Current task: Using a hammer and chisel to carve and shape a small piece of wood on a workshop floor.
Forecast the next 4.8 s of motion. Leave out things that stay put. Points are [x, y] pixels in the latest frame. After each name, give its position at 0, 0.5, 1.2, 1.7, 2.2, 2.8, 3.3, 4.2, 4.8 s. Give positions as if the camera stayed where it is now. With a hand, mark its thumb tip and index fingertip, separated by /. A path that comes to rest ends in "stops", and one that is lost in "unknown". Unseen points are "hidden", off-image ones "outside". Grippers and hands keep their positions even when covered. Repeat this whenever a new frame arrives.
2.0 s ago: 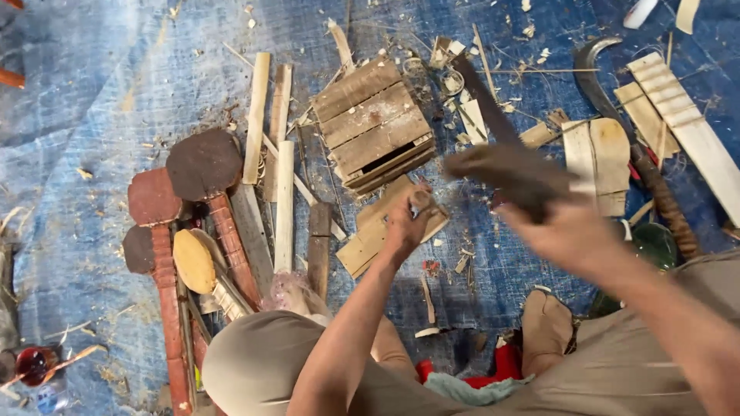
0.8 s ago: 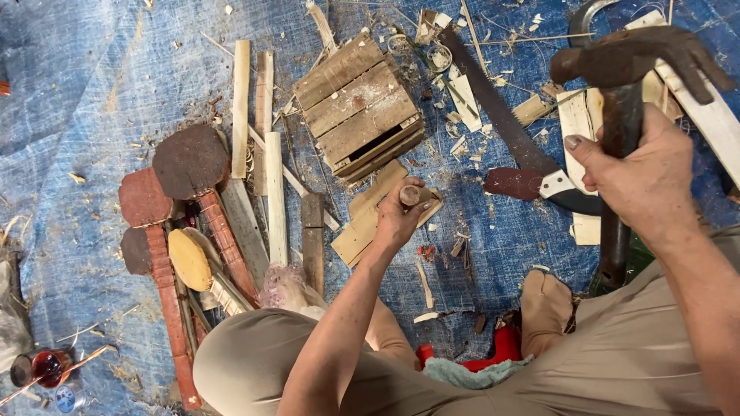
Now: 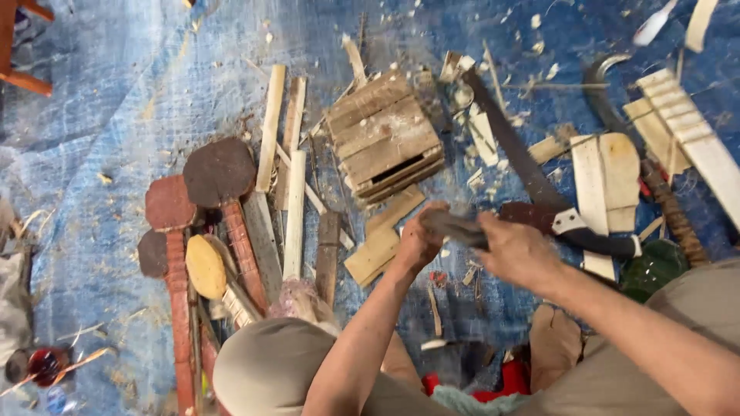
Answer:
claw hammer with black handle: [483, 238] [494, 227] [650, 181] [632, 180] [602, 191] [527, 225] [487, 244] [500, 242] [576, 182]
wooden-handled chisel: [432, 226] [435, 223] [421, 213] [436, 224] [438, 226] [450, 228] [444, 233] [442, 226] [421, 206]
left hand: [449, 227]/[451, 207] [453, 230]/[443, 207] [440, 221]/[436, 202] [448, 235]/[447, 213] [451, 237]/[448, 215] [459, 236]/[458, 214] [458, 232]/[464, 218] [454, 234]/[455, 211] [428, 216]/[419, 197]
right hand: [481, 249]/[488, 235] [492, 244]/[498, 223] [609, 193]/[635, 147] [598, 199]/[621, 167] [573, 211]/[587, 179] [508, 245]/[517, 225] [486, 249]/[489, 239] [491, 248]/[501, 251] [564, 208]/[575, 193]

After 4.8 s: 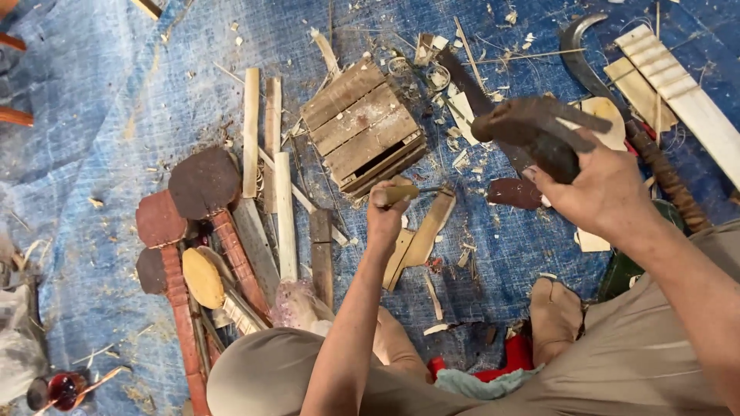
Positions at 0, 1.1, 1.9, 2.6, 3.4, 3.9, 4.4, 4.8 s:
claw hammer with black handle: [550, 148] [522, 171] [507, 198] [484, 205] [620, 155] [674, 106] [606, 117] [537, 114]
wooden-handled chisel: [402, 193] [427, 203] [438, 204] [432, 207] [398, 181] [404, 283] [357, 259] [395, 248]
left hand: [411, 203]/[399, 184] [440, 212]/[432, 192] [455, 205]/[444, 187] [444, 208]/[438, 197] [420, 188]/[408, 171] [428, 263]/[431, 246] [373, 249]/[374, 247] [419, 240]/[415, 221]
right hand: [541, 178]/[551, 160] [518, 200]/[524, 176] [498, 213]/[509, 202] [487, 213]/[483, 202] [599, 120]/[603, 142] [641, 122]/[642, 101] [567, 128]/[567, 122] [537, 123]/[529, 125]

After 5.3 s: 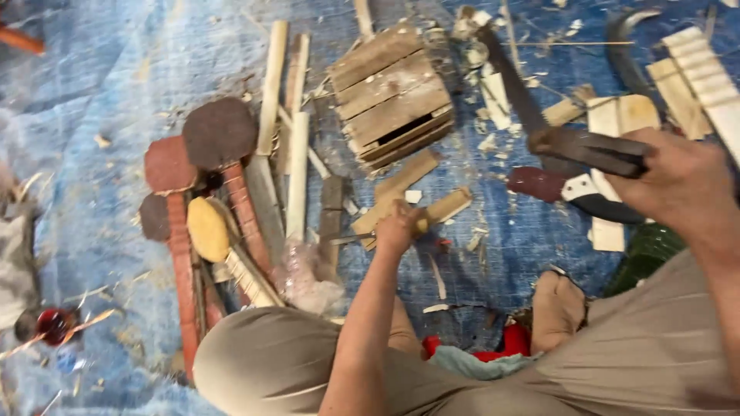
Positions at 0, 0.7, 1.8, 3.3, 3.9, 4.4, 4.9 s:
claw hammer with black handle: [619, 157] [611, 165] [612, 174] [601, 178] [598, 178] [582, 181] [517, 185]
wooden-handled chisel: [387, 231] [410, 209] [474, 203] [437, 186] [443, 191] [446, 184] [451, 185]
left hand: [410, 227]/[421, 212] [426, 207]/[411, 200] [500, 200]/[488, 161] [438, 199]/[440, 177] [444, 205]/[452, 187] [462, 195]/[462, 176] [472, 184]/[468, 166]
right hand: [617, 163]/[624, 151] [614, 171]/[617, 157] [605, 170]/[617, 168] [603, 192]/[605, 178] [602, 193]/[608, 179] [584, 187]/[584, 174] [513, 196]/[517, 184]

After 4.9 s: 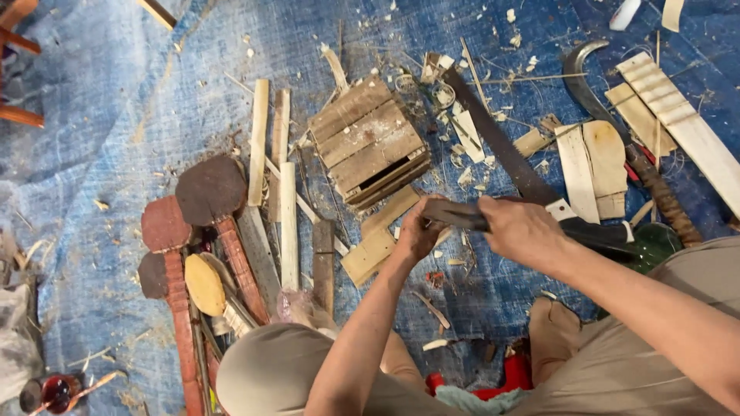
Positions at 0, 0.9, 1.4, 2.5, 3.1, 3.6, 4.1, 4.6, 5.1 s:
claw hammer with black handle: [486, 220] [536, 179] [524, 193] [512, 205] [482, 215] [479, 218] [537, 180] [521, 185] [518, 198]
wooden-handled chisel: [429, 220] [413, 207] [423, 217] [427, 217] [433, 219] [431, 225] [420, 206] [428, 210] [427, 210]
left hand: [448, 218]/[444, 201] [430, 219]/[428, 198] [437, 226]/[434, 207] [448, 220]/[440, 203] [454, 223]/[444, 207] [449, 224]/[444, 200] [438, 216]/[433, 196] [447, 220]/[441, 201] [448, 215]/[441, 197]
right hand: [483, 230]/[486, 218] [514, 203]/[507, 179] [530, 196]/[517, 194] [503, 213]/[502, 207] [484, 227]/[482, 205] [485, 229]/[485, 210] [531, 199]/[528, 172] [517, 205]/[518, 182] [516, 210]/[524, 199]

